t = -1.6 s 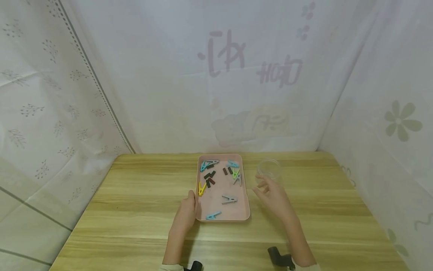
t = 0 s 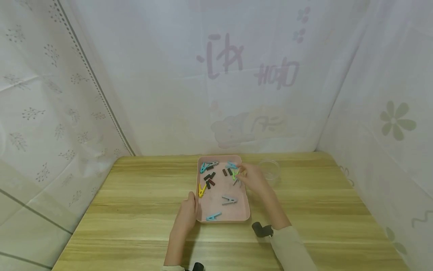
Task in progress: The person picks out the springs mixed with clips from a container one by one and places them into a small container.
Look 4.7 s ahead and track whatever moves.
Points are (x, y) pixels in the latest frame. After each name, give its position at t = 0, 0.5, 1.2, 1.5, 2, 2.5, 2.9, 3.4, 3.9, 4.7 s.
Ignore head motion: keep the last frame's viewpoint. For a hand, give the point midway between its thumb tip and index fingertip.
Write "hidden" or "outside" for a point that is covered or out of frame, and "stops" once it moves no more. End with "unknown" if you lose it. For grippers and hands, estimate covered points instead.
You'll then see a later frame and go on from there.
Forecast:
right hand: (243, 172) (241, 171) (240, 168) (239, 168) (240, 170) (239, 172) (238, 174) (236, 174) (236, 172) (234, 171)

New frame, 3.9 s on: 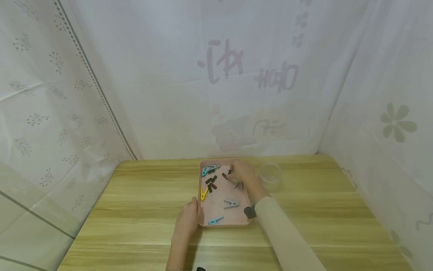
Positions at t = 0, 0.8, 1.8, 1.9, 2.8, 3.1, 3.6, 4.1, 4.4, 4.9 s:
dark green spring: (230, 172) (228, 171) (228, 168) (228, 168) (232, 169) (234, 169) (238, 168) (241, 167) (244, 167) (248, 166)
right hand: (237, 175) (235, 174) (235, 171) (235, 171) (237, 172) (239, 170) (244, 169) (249, 169) (251, 169) (256, 169)

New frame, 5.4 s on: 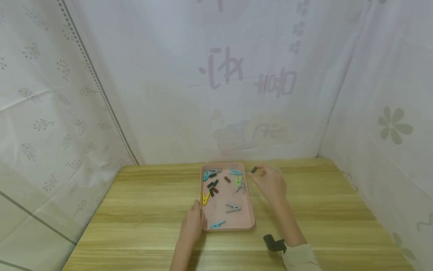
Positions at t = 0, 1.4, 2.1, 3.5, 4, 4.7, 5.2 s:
dark green spring: (254, 169) (268, 170) (274, 170) (274, 175) (262, 190) stops
right hand: (261, 172) (275, 171) (282, 172) (282, 176) (282, 174) (282, 171) (277, 169)

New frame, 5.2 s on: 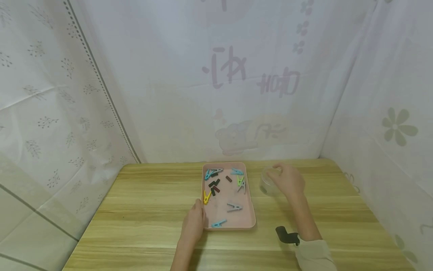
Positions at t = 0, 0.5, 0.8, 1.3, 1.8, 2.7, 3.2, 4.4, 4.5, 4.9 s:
right hand: (279, 169) (274, 168) (271, 169) (264, 170) (256, 171) (245, 173) (242, 173) (237, 178) stops

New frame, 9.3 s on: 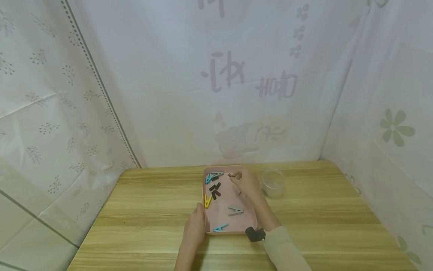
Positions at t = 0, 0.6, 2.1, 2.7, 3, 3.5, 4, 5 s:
brown spring: (231, 175) (236, 175) (254, 176) (260, 176) (262, 176) (265, 177) (271, 177) (272, 175)
right hand: (240, 177) (244, 178) (263, 178) (269, 179) (272, 179) (275, 179) (280, 179) (282, 178)

